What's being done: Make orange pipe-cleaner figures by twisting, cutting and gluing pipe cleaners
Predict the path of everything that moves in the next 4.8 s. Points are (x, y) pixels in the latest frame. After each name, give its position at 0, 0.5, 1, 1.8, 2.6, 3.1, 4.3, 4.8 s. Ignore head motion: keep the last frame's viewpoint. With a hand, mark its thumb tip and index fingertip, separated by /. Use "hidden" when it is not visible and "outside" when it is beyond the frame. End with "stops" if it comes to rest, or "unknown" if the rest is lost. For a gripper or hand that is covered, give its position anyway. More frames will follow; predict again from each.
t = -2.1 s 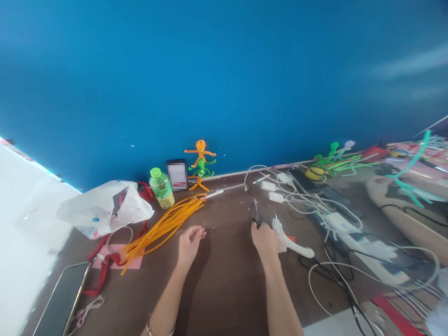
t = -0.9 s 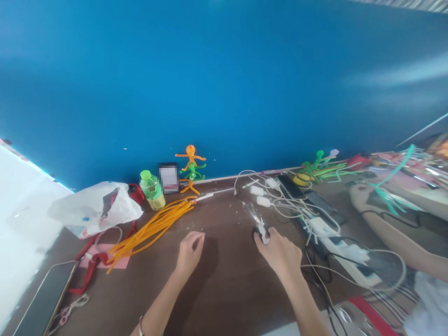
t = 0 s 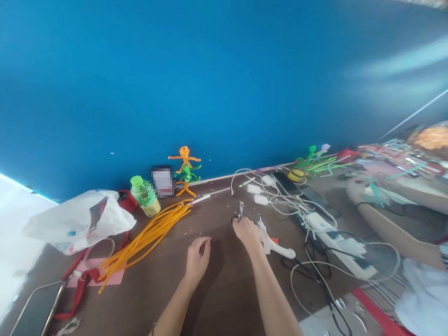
black-handled scissors: (240, 214) (238, 223) (235, 234) (234, 265) (229, 266) (229, 267) (225, 268) (228, 272)
left hand: (209, 242)/(213, 240) (208, 241)/(213, 239) (204, 234)/(206, 232) (225, 250)/(221, 238) (212, 244)/(215, 243) (204, 238)/(206, 239) (211, 246)/(203, 241) unknown

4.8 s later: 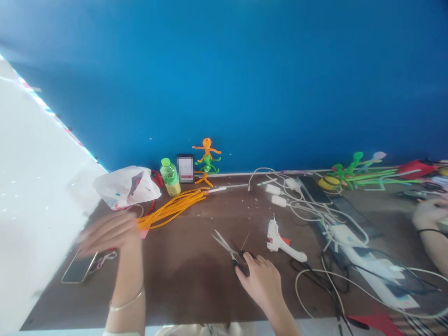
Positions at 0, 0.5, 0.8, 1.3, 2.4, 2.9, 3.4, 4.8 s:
black-handled scissors: (232, 253) (236, 248) (235, 250) (233, 250) (226, 243) (223, 245) (226, 245) (219, 249)
right hand: (242, 263)/(245, 258) (243, 258)/(248, 256) (242, 257)/(245, 256) (237, 260)/(235, 268) (233, 246)/(229, 267) (226, 249)/(224, 267) (233, 248)/(229, 270) (222, 254)/(219, 271)

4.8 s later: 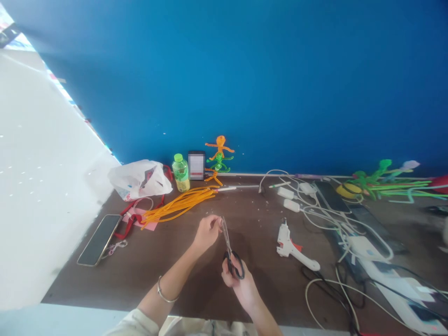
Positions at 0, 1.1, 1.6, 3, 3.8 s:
left hand: (221, 219)/(223, 224) (222, 223)/(219, 228) (222, 222)/(223, 225) (218, 228)/(215, 230) (217, 226)/(217, 228)
right hand: (232, 254)/(227, 271) (241, 252)/(240, 276) (243, 253)/(241, 277) (232, 261)/(236, 257) (233, 259)/(238, 259)

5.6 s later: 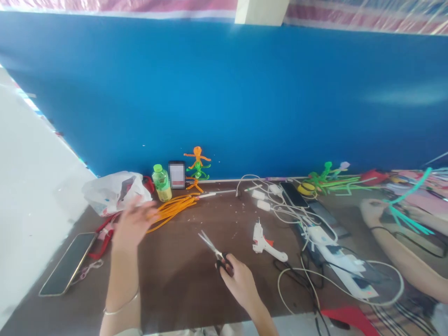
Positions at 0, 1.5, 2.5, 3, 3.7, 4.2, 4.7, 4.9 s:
black-handled scissors: (217, 253) (288, 240) (276, 233) (276, 233) (278, 230) (274, 228) stops
left hand: (162, 206)/(165, 203) (221, 230)/(228, 236) (219, 227)/(226, 234) (219, 228)/(225, 235) (257, 261)/(262, 243) (256, 266)/(261, 256) (238, 240)/(245, 236) (238, 239)/(246, 237)
right hand: (223, 264)/(223, 266) (289, 244)/(296, 248) (278, 237)/(283, 242) (278, 236)/(278, 243) (281, 235)/(282, 240) (277, 234)/(281, 239) stops

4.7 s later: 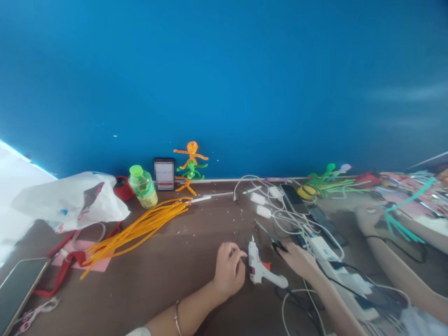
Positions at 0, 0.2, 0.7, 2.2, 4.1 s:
black-handled scissors: (272, 239) (272, 238) (271, 240) (252, 205) (284, 256)
left hand: (237, 260)/(247, 256) (238, 260)/(248, 258) (238, 257)/(247, 257) (222, 243)/(229, 242) outside/(72, 311)
right hand: (276, 245)/(278, 250) (277, 244)/(279, 249) (278, 247)/(281, 248) (251, 210)/(253, 214) (288, 272)/(291, 272)

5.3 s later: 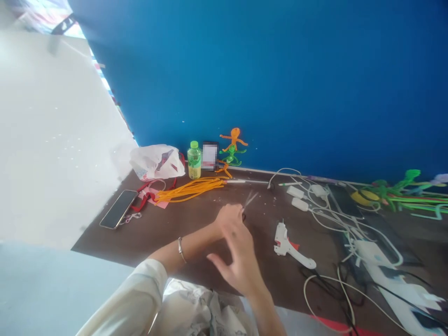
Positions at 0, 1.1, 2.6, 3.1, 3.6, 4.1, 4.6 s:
black-handled scissors: (244, 207) (257, 204) stops
left hand: (241, 211)/(240, 216) (228, 204)/(228, 203) (190, 191)/(193, 193) (182, 196)/(183, 193) (187, 188)/(188, 189) (185, 194)/(189, 187) (209, 204)/(210, 206)
right hand: (214, 251)/(220, 225) (251, 259)/(248, 249) unknown

